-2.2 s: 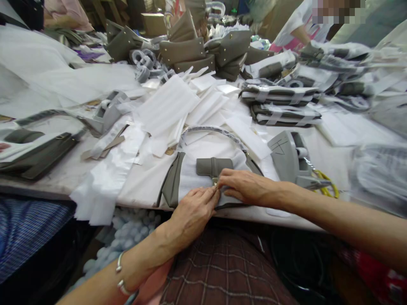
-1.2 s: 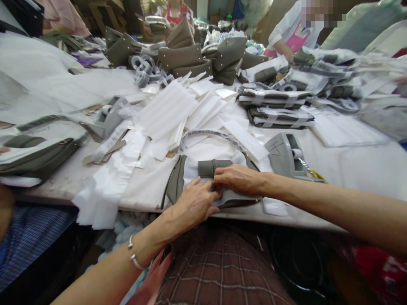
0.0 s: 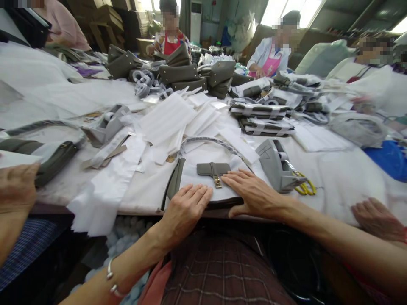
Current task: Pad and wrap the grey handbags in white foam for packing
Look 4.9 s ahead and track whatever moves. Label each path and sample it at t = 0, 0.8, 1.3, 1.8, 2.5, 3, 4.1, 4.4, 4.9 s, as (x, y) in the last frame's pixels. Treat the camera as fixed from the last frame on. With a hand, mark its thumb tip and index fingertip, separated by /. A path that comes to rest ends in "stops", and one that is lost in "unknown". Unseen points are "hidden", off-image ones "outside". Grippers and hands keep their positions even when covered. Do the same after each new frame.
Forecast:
white foam roll: hidden hidden hidden hidden hidden hidden (174, 212) (191, 200) (200, 201)
left hand: (205, 202)/(214, 192) (204, 193)/(212, 180) (213, 202)/(221, 185) (212, 200)/(218, 187) (183, 229)/(190, 216) (123, 279)/(124, 272) (145, 219)/(144, 217) (191, 201)/(187, 202) (192, 209)/(189, 218)
right hand: (228, 209)/(220, 179) (243, 185)/(226, 180) (222, 199)/(209, 182) (222, 198)/(204, 184) unknown

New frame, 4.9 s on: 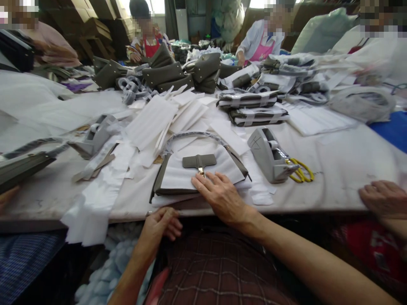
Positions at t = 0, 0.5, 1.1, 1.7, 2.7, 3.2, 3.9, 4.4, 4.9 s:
grey handbag with foam-covered front: (199, 172) (197, 176) (199, 174) (198, 168) (186, 162) stops
white foam roll: (191, 202) (176, 193) (156, 182) stops
thin translucent wrapping strip: hidden hidden hidden hidden (249, 169) (249, 169) (249, 169) (246, 169) (245, 178)
narrow white foam pad: (230, 136) (230, 136) (230, 136) (230, 136) (230, 136) (224, 133) (213, 119) stops
left hand: (178, 212)/(176, 221) (160, 176)/(175, 166) (204, 198)/(207, 184) (203, 183)/(211, 174) (191, 178)/(199, 170) stops
right hand: (205, 192)/(192, 181) (209, 188)/(197, 181) (219, 186)/(209, 182) (219, 185)/(210, 170) (209, 179)/(205, 168) (234, 150)/(236, 141) (226, 145)/(226, 138) (241, 146)/(242, 146) (248, 158)/(249, 161)

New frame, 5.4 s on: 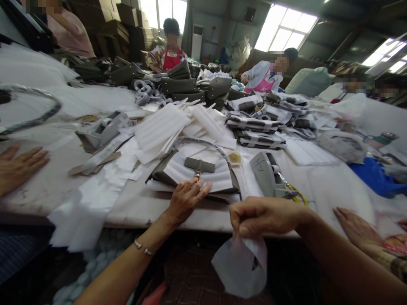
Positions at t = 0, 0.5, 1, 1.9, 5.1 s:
thin translucent wrapping strip: (240, 264) (202, 196) (213, 181) (211, 183) (198, 169)
left hand: (201, 190)/(211, 185) (198, 190)/(206, 183) (200, 190)/(212, 183) (200, 188)/(209, 183) (175, 185)/(188, 175)
right hand: (239, 230)/(242, 232) (223, 169)/(223, 169) (219, 164)/(216, 161) (215, 169)/(216, 174) unknown

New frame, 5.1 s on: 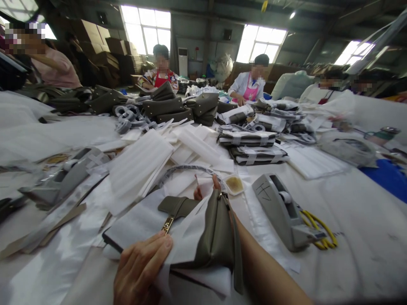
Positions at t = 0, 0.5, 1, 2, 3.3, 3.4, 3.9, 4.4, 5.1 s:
grey handbag with foam-covered front: (177, 227) (179, 224) (176, 227) (176, 240) (175, 239) (175, 237) (177, 217) (187, 225) (186, 228)
thin translucent wrapping strip: (181, 237) (185, 228) (173, 248) (186, 246) (174, 252) (173, 258) (191, 226) (206, 238) (226, 304)

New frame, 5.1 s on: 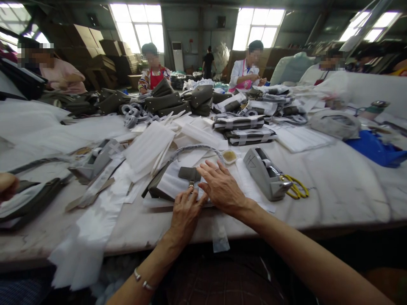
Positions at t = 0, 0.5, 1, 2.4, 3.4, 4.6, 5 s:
grey handbag with foam-covered front: (188, 183) (190, 183) (191, 180) (194, 183) stops
thin translucent wrapping strip: (216, 222) (214, 205) (221, 225) (216, 194) (219, 191) (221, 210) (221, 210)
left hand: (196, 201)/(208, 191) (204, 201)/(208, 193) (231, 175)/(229, 180) (218, 206)/(225, 199) (218, 203)/(225, 199) (216, 206)/(222, 209) (216, 210)/(221, 211)
right hand: (203, 183)/(198, 173) (217, 186)/(210, 181) (218, 188)/(210, 180) (224, 229)/(217, 228) (228, 233)/(226, 236) (227, 191)/(219, 186) (223, 195)/(221, 198)

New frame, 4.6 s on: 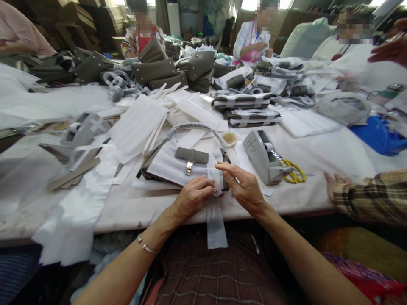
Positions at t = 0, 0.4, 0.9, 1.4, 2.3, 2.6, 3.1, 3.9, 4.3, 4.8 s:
thin translucent wrapping strip: (216, 195) (216, 195) (215, 196) (215, 197) (214, 192) (215, 189) (217, 188) (214, 168) stops
left hand: (211, 190)/(217, 193) (210, 194)/(216, 195) (212, 199)/(215, 197) (212, 193)/(216, 190) (211, 194)/(217, 190) (212, 195)/(217, 190) (211, 196)/(217, 191) (210, 183)/(213, 175) (220, 193)/(217, 185) (220, 196)/(217, 179)
right hand: (224, 176)/(215, 171) (219, 179)/(217, 182) (215, 190)/(216, 184) (223, 198)/(218, 190) (234, 188)/(224, 185) (226, 219)/(214, 215) (222, 203)/(212, 208) (211, 174)/(216, 177) (209, 171)/(216, 172) (254, 157)/(255, 158)

